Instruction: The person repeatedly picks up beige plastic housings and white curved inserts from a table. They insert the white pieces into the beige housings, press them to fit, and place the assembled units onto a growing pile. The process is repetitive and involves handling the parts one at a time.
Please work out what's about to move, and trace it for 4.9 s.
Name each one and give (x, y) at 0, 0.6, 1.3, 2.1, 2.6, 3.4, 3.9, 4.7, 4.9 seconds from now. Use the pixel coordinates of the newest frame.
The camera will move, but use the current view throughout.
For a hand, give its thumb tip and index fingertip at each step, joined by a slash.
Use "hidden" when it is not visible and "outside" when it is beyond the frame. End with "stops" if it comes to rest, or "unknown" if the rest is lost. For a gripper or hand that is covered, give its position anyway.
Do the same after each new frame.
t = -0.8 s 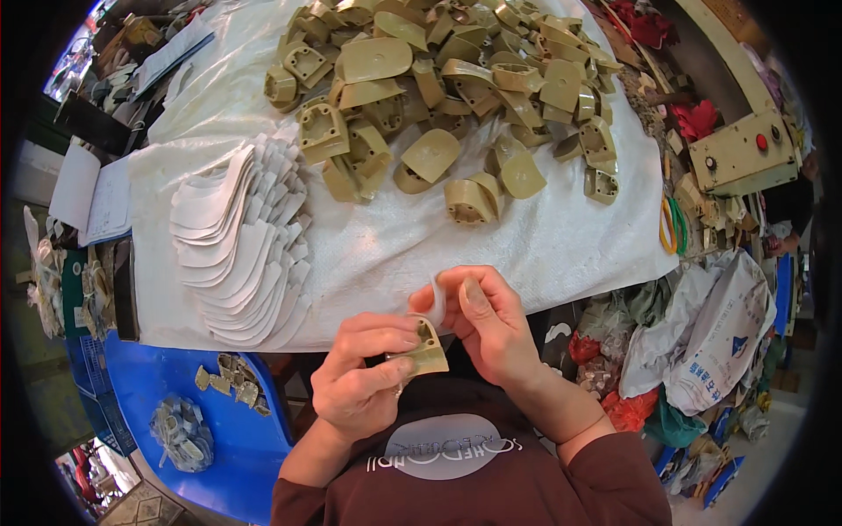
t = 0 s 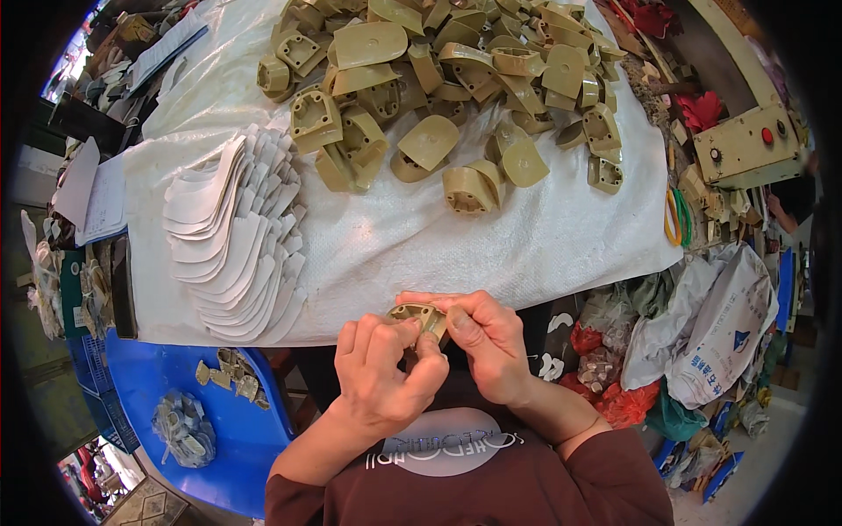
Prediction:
beige plastic housing: (418, 323) (421, 324) (428, 319) (425, 331) (433, 351) (399, 304) (424, 320) (436, 305) (444, 303)
white curved insert: (438, 322) hidden hidden hidden hidden (386, 289) (432, 335) (438, 279) (446, 278)
left hand: (427, 344)/(425, 351) (423, 337)/(404, 343) (434, 324)/(417, 319) (407, 328)/(409, 258) (394, 347)/(404, 260) (410, 337)/(353, 240) (423, 334)/(417, 287) (441, 304)/(412, 294) (446, 304)/(413, 293)
right hand: (455, 313)/(426, 308) (426, 328)/(413, 284) (422, 316)/(437, 305) (429, 364)/(429, 283) (414, 329)/(411, 328) (420, 320)/(421, 250) (442, 283)/(428, 285) (452, 283)/(430, 260) (450, 295)/(440, 259)

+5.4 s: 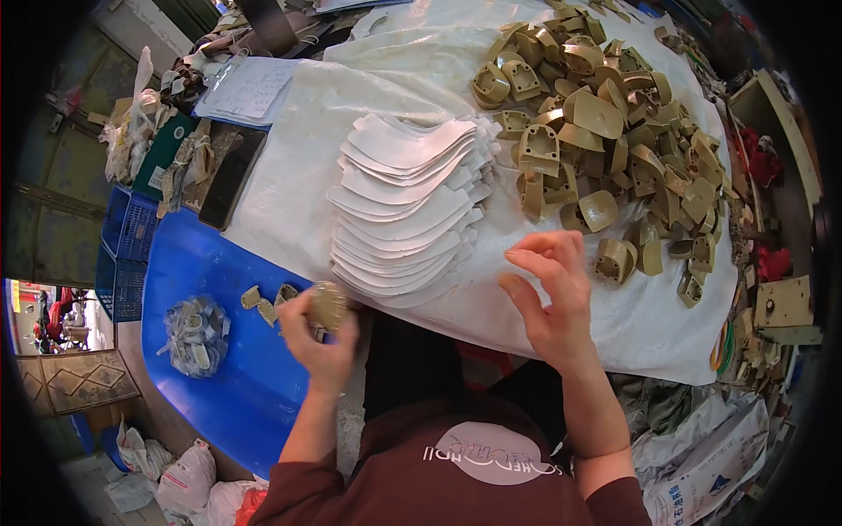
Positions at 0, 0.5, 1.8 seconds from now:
beige plastic housing: (612, 260) (612, 260) (617, 241)
left hand: (350, 315)/(319, 293) (386, 287)/(390, 265) (482, 284)/(512, 275)
right hand: (499, 286)/(506, 257) (441, 236)/(436, 235) (614, 267)/(615, 245)

